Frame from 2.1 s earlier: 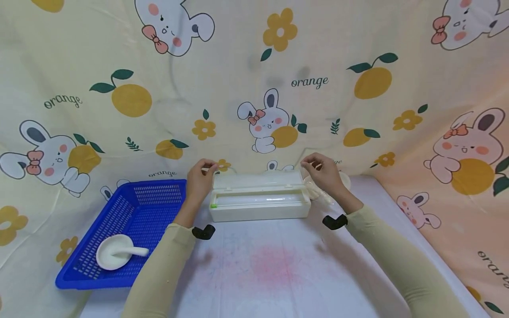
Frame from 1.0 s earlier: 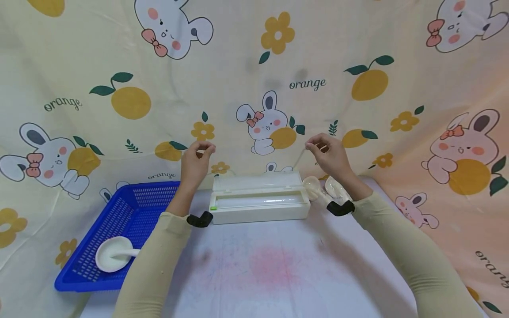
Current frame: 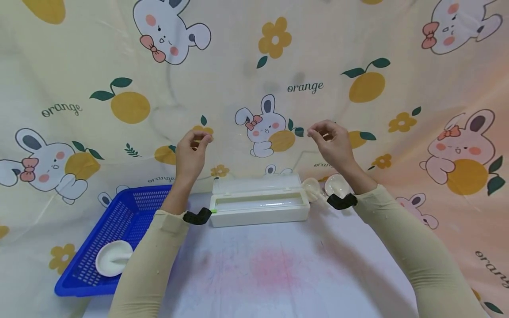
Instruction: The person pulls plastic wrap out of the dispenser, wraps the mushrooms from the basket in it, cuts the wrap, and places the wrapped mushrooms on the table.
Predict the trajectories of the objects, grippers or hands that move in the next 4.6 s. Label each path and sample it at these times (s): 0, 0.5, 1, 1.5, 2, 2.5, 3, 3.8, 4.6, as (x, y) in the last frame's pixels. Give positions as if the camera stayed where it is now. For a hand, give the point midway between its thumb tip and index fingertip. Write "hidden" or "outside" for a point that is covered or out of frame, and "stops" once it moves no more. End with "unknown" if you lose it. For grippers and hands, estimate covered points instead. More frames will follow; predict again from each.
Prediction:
clear plastic wrap sheet: (259, 166) (260, 171) (260, 181) (262, 196) (263, 213) (262, 232) (263, 245) (263, 253) (263, 257)
left hand: (214, 135) (213, 147) (211, 166) (215, 191) (222, 217) (229, 244) (232, 267) (226, 286) (229, 285)
right hand: (314, 131) (318, 143) (321, 162) (319, 194) (318, 215) (312, 240) (312, 260) (317, 282) (314, 287)

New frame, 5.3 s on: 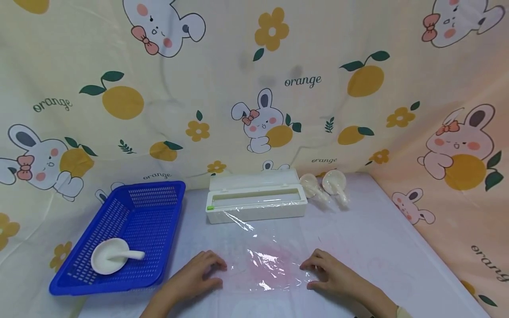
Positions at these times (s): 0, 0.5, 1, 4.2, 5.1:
red-capped toy mushroom: (114, 255) (114, 255) (114, 255) (127, 237) (165, 216)
left hand: (229, 274) (216, 253) (178, 235) (116, 230) (152, 208)

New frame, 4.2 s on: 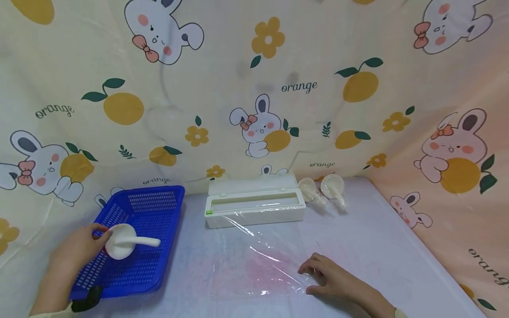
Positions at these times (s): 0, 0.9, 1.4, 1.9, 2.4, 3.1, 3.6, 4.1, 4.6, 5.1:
clear plastic wrap sheet: (259, 258) (259, 258) (259, 258) (259, 258) (259, 258) (259, 258) (259, 258) (259, 258) (258, 255) (259, 248)
red-capped toy mushroom: (126, 241) (164, 220) (200, 230) (229, 237) (247, 245) (252, 251) stops
left hand: (115, 234) (151, 212) (192, 220) (221, 227) (241, 236) (246, 238) (240, 238) (227, 282) (223, 285) (224, 262)
right hand: (307, 282) (306, 282) (304, 281) (302, 279) (303, 279) (303, 279) (303, 279) (307, 287) (309, 286) (308, 271)

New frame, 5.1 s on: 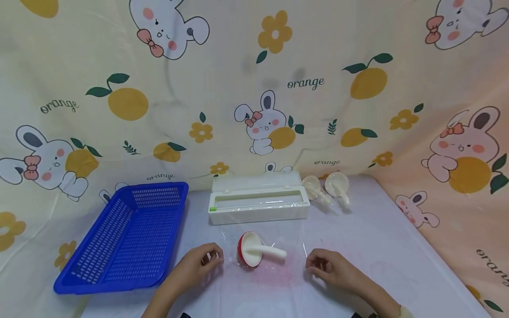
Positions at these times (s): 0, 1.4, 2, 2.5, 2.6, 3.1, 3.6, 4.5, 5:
clear plastic wrap sheet: (262, 246) (262, 235) (262, 234) (262, 233) (263, 232) (262, 231) (263, 230) (263, 226) (265, 213)
red-capped toy mushroom: (255, 250) (255, 243) (256, 240) (255, 238) (255, 237) (255, 236) (256, 234) (256, 229) (258, 215)
left hand: (228, 259) (249, 223) (250, 222) (247, 229) (249, 232) (252, 232) (255, 233) (254, 224) (256, 215)
right hand: (312, 269) (293, 237) (285, 233) (287, 245) (286, 247) (284, 240) (287, 233) (284, 237) (288, 217)

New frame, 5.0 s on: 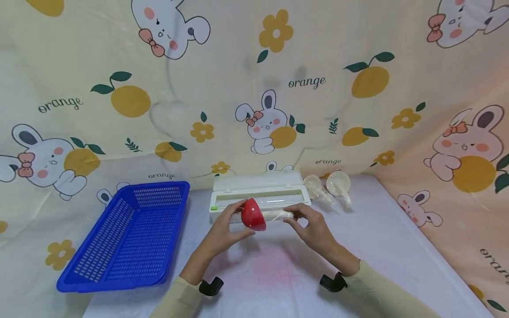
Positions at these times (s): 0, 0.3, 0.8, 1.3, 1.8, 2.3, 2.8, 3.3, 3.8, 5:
clear plastic wrap sheet: (266, 213) (264, 204) (263, 192) (263, 184) (263, 180) (264, 177) (265, 175) (265, 183) (266, 202) (264, 232)
red-capped toy mushroom: (258, 215) (257, 203) (255, 188) (255, 176) (255, 171) (255, 166) (256, 163) (256, 175) (257, 201) (257, 241)
left hand: (257, 215) (254, 205) (251, 189) (250, 177) (250, 171) (250, 167) (250, 164) (250, 177) (252, 202) (251, 240)
right hand: (289, 216) (288, 206) (288, 191) (289, 178) (290, 173) (291, 169) (293, 166) (293, 176) (291, 205) (284, 246)

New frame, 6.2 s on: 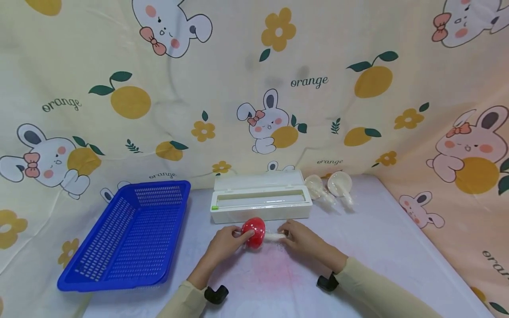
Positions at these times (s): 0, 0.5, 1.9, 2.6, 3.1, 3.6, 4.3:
clear plastic wrap sheet: (264, 230) (265, 226) (265, 222) (264, 193) (264, 186) (265, 185) (264, 213)
red-capped toy mushroom: (258, 234) (259, 230) (258, 223) (255, 192) (256, 184) (256, 183) (255, 216)
left hand: (252, 232) (254, 230) (253, 220) (248, 189) (248, 181) (248, 181) (248, 213)
right hand: (284, 237) (284, 234) (288, 229) (289, 197) (291, 187) (293, 186) (291, 217)

